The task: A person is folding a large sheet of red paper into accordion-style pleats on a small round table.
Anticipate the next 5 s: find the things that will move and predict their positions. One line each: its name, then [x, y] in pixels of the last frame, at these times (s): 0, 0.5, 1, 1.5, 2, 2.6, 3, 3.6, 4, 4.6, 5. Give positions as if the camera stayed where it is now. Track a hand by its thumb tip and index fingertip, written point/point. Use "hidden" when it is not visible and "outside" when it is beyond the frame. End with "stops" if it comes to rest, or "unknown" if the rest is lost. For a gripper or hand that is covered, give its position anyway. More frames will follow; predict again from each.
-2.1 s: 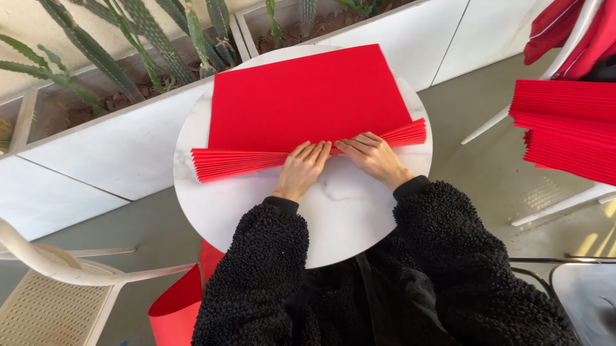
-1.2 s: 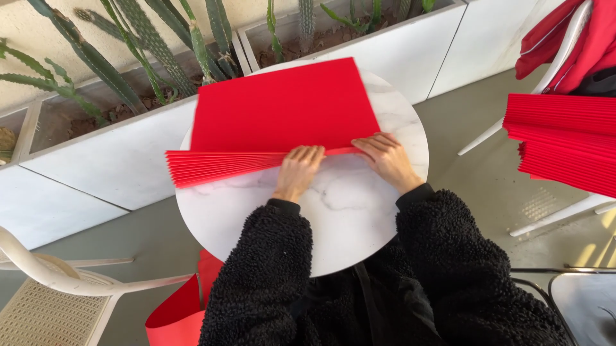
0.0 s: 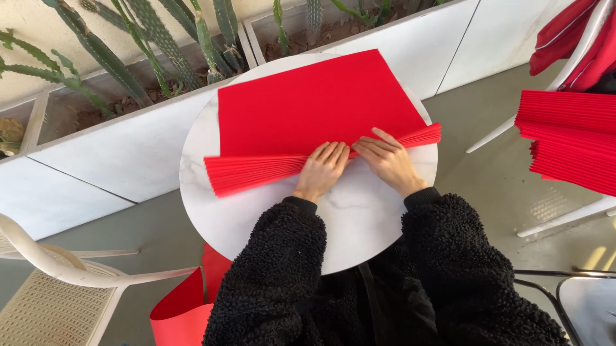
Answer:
large red pleated paper sheet: [316, 115] [346, 105] [359, 110] [355, 102] [351, 105] [358, 101] [363, 109] [348, 112] [333, 119] [325, 115] [322, 111]
left hand: [348, 160]/[347, 150] [331, 159]/[325, 144] [328, 164]/[322, 158] [320, 169]/[318, 161] [312, 168]/[307, 158] [308, 167]/[306, 162] [324, 169]/[326, 162] [323, 168]/[323, 156] [332, 172]/[330, 156] [304, 170]/[297, 153] [302, 166]/[300, 157]
right hand: [359, 151]/[355, 149] [369, 143]/[364, 139] [356, 154]/[353, 147] [340, 159]/[338, 153] [348, 151]/[346, 148] [352, 150]/[351, 147] [340, 165]/[337, 161] [343, 161]/[340, 154] [341, 165]/[339, 162] [359, 150]/[358, 141] [361, 148]/[359, 134]

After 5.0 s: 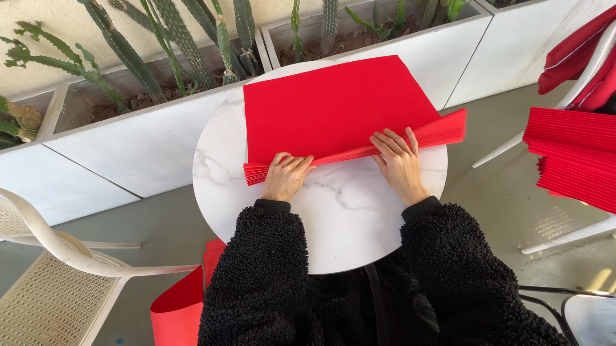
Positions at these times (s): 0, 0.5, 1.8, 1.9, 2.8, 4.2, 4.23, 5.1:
large red pleated paper sheet: [337, 115] [342, 114] [332, 121] [332, 126] [333, 126] [336, 127] [336, 131] [333, 125]
left hand: [314, 167]/[312, 159] [342, 163]/[338, 152] [333, 171]/[318, 152] [336, 176]/[319, 155] [348, 185]/[322, 153] [299, 163]/[279, 147] [299, 163]/[278, 147] [316, 183]/[313, 175]
right hand: [373, 154]/[371, 140] [359, 147]/[362, 151] [352, 176]/[349, 174] [353, 177]/[349, 174] [403, 159]/[402, 141] [345, 172]/[341, 150] [335, 175]/[332, 152] [360, 180]/[366, 170]

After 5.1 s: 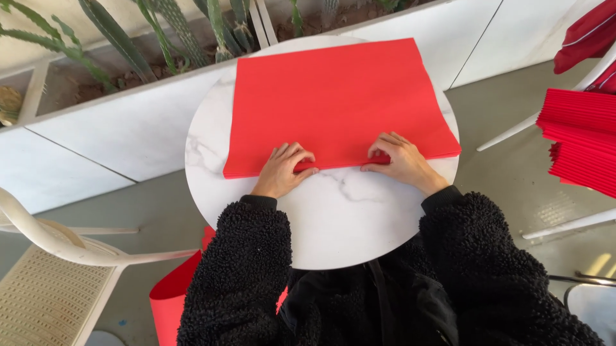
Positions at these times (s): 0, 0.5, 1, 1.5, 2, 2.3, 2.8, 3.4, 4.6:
large red pleated paper sheet: [335, 108] [336, 106] [337, 115] [342, 115] [343, 113] [338, 119] [353, 111] [331, 112] [339, 114]
left hand: [317, 171]/[313, 163] [321, 172]/[310, 159] [323, 174]/[304, 167] [319, 174]/[294, 167] [303, 174]/[285, 165] [336, 174]/[318, 165] [309, 175]/[283, 166] [312, 182]/[294, 168] [338, 151]/[329, 135]
right hand: [363, 169]/[370, 157] [361, 160]/[368, 151] [361, 167]/[375, 158] [361, 165]/[376, 156] [362, 163]/[376, 155] [358, 168]/[370, 161] [412, 158]/[425, 146] [397, 162]/[411, 151] [362, 162]/[358, 147]

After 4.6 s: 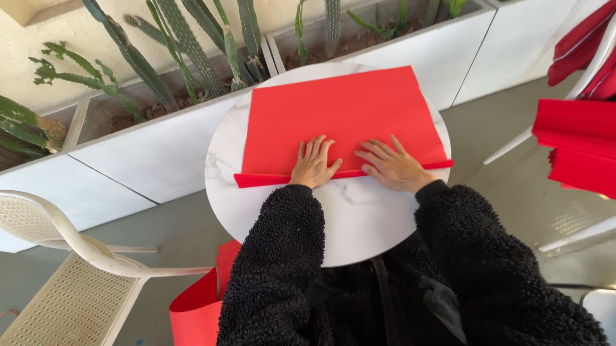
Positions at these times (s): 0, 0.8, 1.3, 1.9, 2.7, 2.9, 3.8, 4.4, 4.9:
large red pleated paper sheet: [340, 127] [339, 127] [364, 122] [344, 119] [341, 119] [346, 117] [346, 117] [362, 111] [335, 110]
left hand: [341, 160]/[332, 146] [368, 156]/[357, 141] [310, 157]/[305, 146] [346, 173]/[340, 156] [347, 164]/[340, 153] [341, 165]/[341, 155] [334, 163]/[337, 154] [318, 160]/[320, 147] [289, 160]/[289, 149]
right hand: [362, 167]/[358, 155] [396, 177]/[396, 140] [369, 176]/[363, 158] [351, 165]/[350, 154] [354, 158]/[351, 150] [356, 158]/[354, 153] [358, 158]/[356, 153] [370, 150]/[367, 142] [398, 141]/[398, 131]

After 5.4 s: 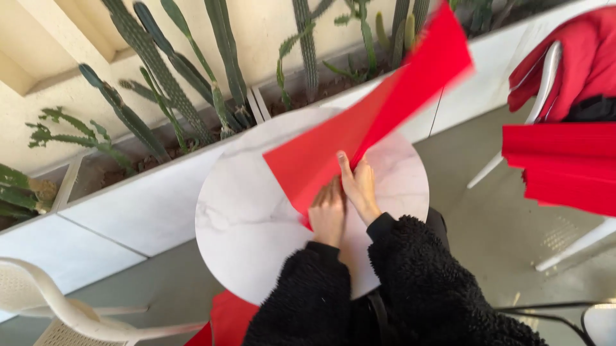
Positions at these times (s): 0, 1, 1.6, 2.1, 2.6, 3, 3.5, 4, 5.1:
large red pleated paper sheet: [356, 135] [316, 182] [324, 167] stops
left hand: [338, 188]/[337, 177] [331, 235]/[319, 208] [326, 215]/[326, 198] [344, 231]/[319, 195] [304, 210]/[281, 191] [380, 191]/[367, 173] [303, 202]/[287, 188] [302, 199]/[287, 186] [297, 200]/[285, 187]
right hand: [343, 155]/[349, 154] [360, 220]/[332, 211] [353, 212]/[333, 193] [322, 219]/[320, 193] [382, 186]/[384, 167] [384, 189]/[389, 169] [356, 195]/[357, 176] [328, 206]/[324, 187] [343, 202]/[342, 178]

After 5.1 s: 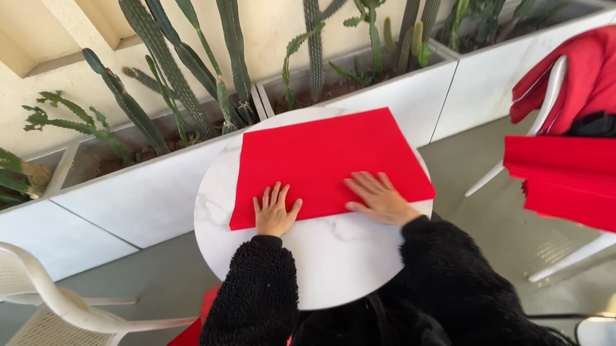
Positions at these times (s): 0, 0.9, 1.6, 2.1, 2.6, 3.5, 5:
left hand: [300, 200]/[288, 186] [307, 198]/[286, 185] [286, 199]/[269, 188] [287, 197]/[267, 187] [287, 197]/[267, 186] [287, 201]/[268, 191] [288, 207]/[269, 192]
right hand: [347, 205]/[347, 181] [385, 190]/[383, 177] [289, 222]/[289, 197] [382, 193]/[378, 174] outside [367, 191]/[368, 174] [357, 214]/[355, 180]

